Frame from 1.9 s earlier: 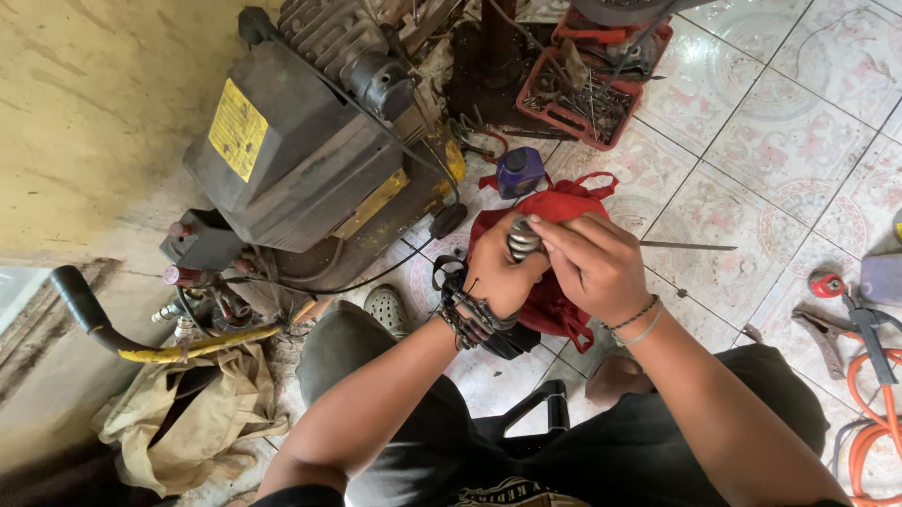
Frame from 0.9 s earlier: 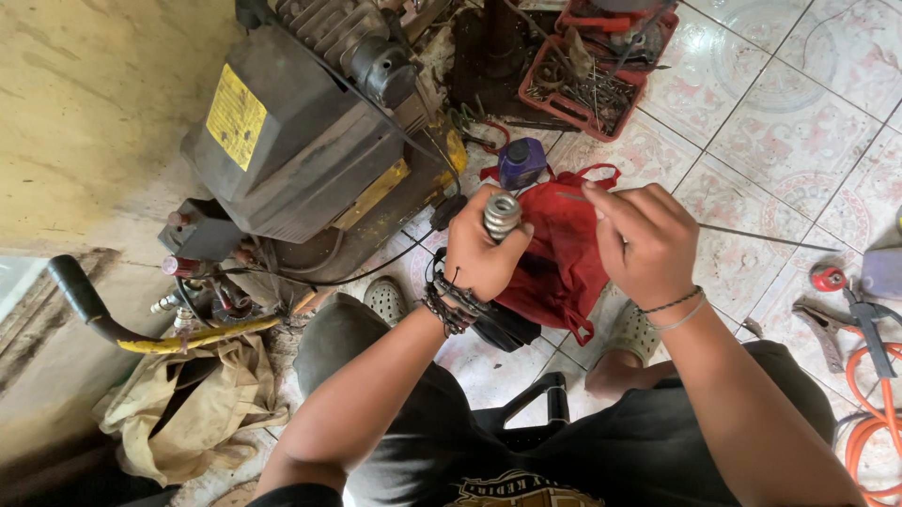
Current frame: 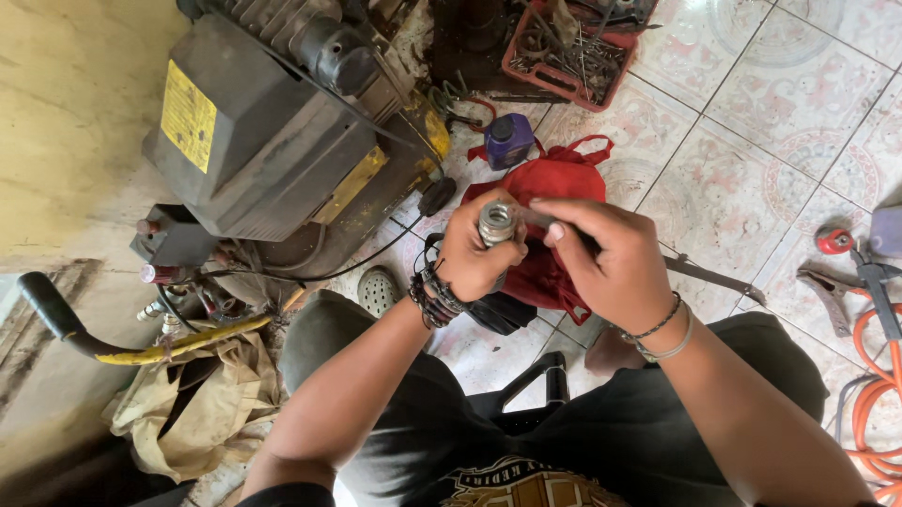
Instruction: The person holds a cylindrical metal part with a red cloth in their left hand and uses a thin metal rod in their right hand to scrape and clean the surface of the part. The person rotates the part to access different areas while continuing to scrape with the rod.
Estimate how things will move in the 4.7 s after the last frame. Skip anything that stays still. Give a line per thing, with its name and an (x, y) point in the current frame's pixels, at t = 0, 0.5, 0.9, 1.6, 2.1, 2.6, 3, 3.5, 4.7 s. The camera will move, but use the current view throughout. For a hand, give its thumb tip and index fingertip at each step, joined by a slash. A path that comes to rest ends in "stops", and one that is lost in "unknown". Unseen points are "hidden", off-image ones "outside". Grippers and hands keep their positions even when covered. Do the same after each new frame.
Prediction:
metal coil spring: (496, 224) (495, 217) (497, 215) (500, 206) (493, 209) (505, 214) (506, 215) (496, 212) (500, 220)
thin flat metal rod (scraper blade): (641, 255) (632, 272) (626, 263) (637, 236) (625, 238) (646, 248) (646, 248) (639, 209) (634, 218)
left hand: (525, 243)/(523, 233) (515, 230)/(517, 224) (518, 226)/(519, 220) (511, 222)/(505, 195) (503, 223)/(506, 206) (511, 232)/(511, 209) (513, 235)/(513, 212) (509, 225)/(510, 210) (514, 238)/(516, 218)
right hand: (556, 220)/(532, 206) (554, 229)/(528, 215) (559, 220)/(537, 201) (563, 216)/(546, 200) (549, 220)/(522, 209) (567, 222)/(542, 215) (577, 209)/(552, 201) (552, 206)/(531, 202) (543, 219)/(517, 204)

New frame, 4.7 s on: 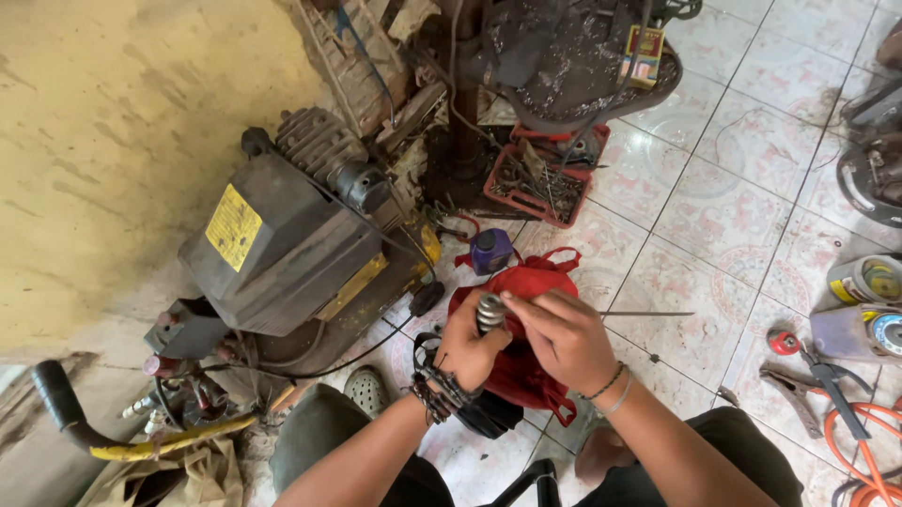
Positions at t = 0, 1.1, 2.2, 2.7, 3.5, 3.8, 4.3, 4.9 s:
metal coil spring: (489, 315) (492, 314) (496, 319) (495, 331) (494, 340) (495, 338) stops
left hand: (502, 331)/(502, 314) (505, 328)/(506, 315) (508, 329)/(510, 317) (512, 342)/(520, 325) (514, 358)/(524, 336) (513, 357)/(524, 337) (513, 345)/(522, 332) (514, 342)/(522, 334)

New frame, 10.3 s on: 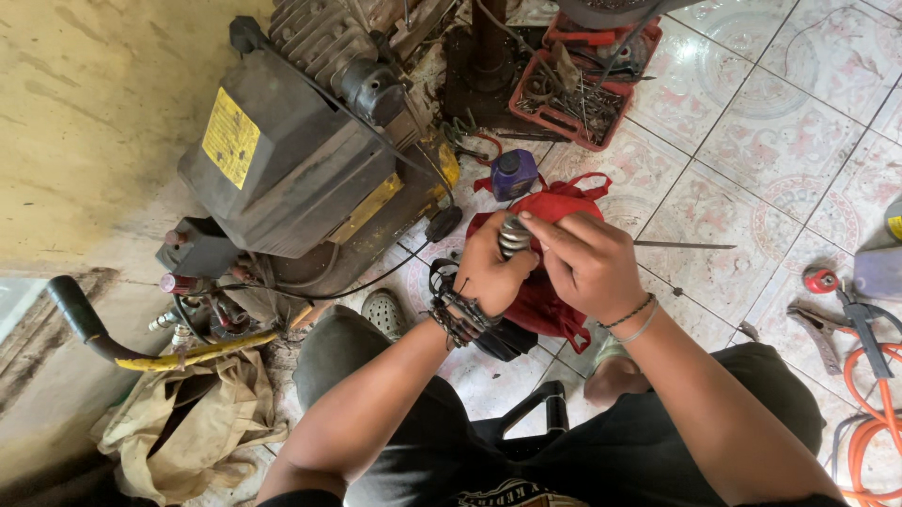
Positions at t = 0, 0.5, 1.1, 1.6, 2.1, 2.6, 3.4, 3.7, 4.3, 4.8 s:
left hand: (527, 249)/(526, 241) (534, 249)/(527, 230) (534, 243)/(519, 224) (539, 245)/(522, 224) (534, 243)/(521, 224) (531, 250)/(526, 232) (530, 250)/(533, 238) (534, 251)/(533, 241) (534, 251)/(539, 243) (527, 253)/(527, 241)

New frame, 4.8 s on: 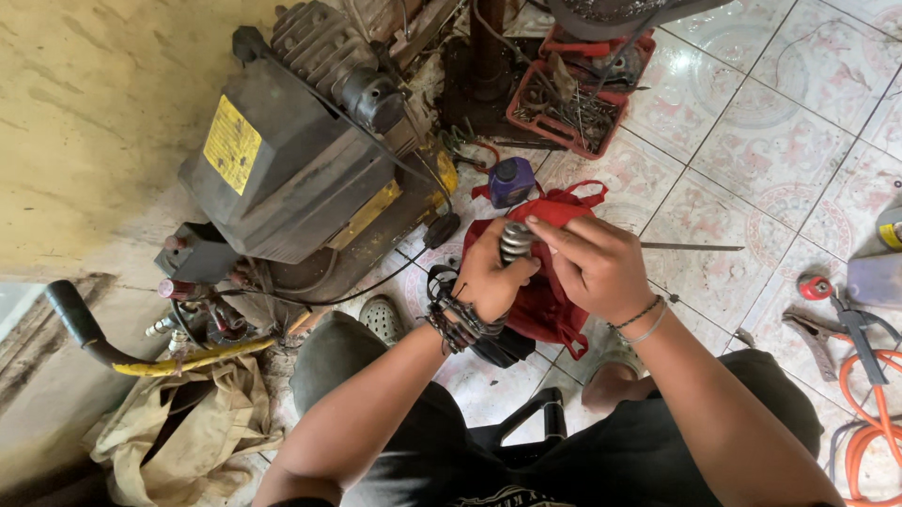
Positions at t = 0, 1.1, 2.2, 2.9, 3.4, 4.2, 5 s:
right hand: (563, 240)/(531, 226) (556, 239)/(524, 225) (553, 238)/(524, 225) (554, 236)/(522, 217) (546, 240)/(515, 220) (555, 238)/(525, 218) (548, 240)/(511, 218)

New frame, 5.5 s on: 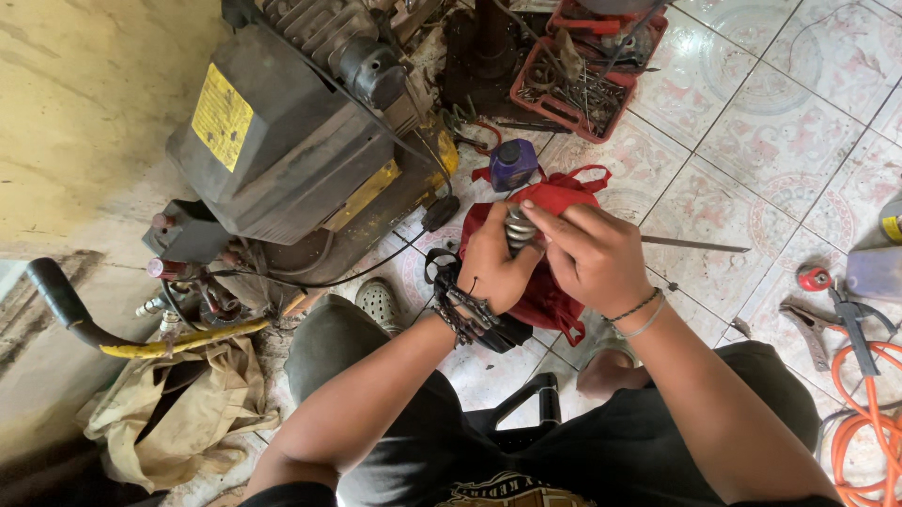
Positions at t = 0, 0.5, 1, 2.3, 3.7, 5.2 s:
metal coil spring: (519, 231) (519, 241) (520, 250) (517, 247) (518, 246) (515, 234)
left hand: (536, 243)/(527, 221) (536, 247)/(540, 245) (547, 260)/(550, 254) (541, 261)/(542, 256) (543, 261)/(541, 267) (534, 242)/(531, 227)
right hand: (559, 228)/(527, 209) (562, 231)/(528, 215) (559, 237)/(526, 220) (570, 238)/(539, 223) (568, 237)/(528, 220) (566, 231)/(531, 216)

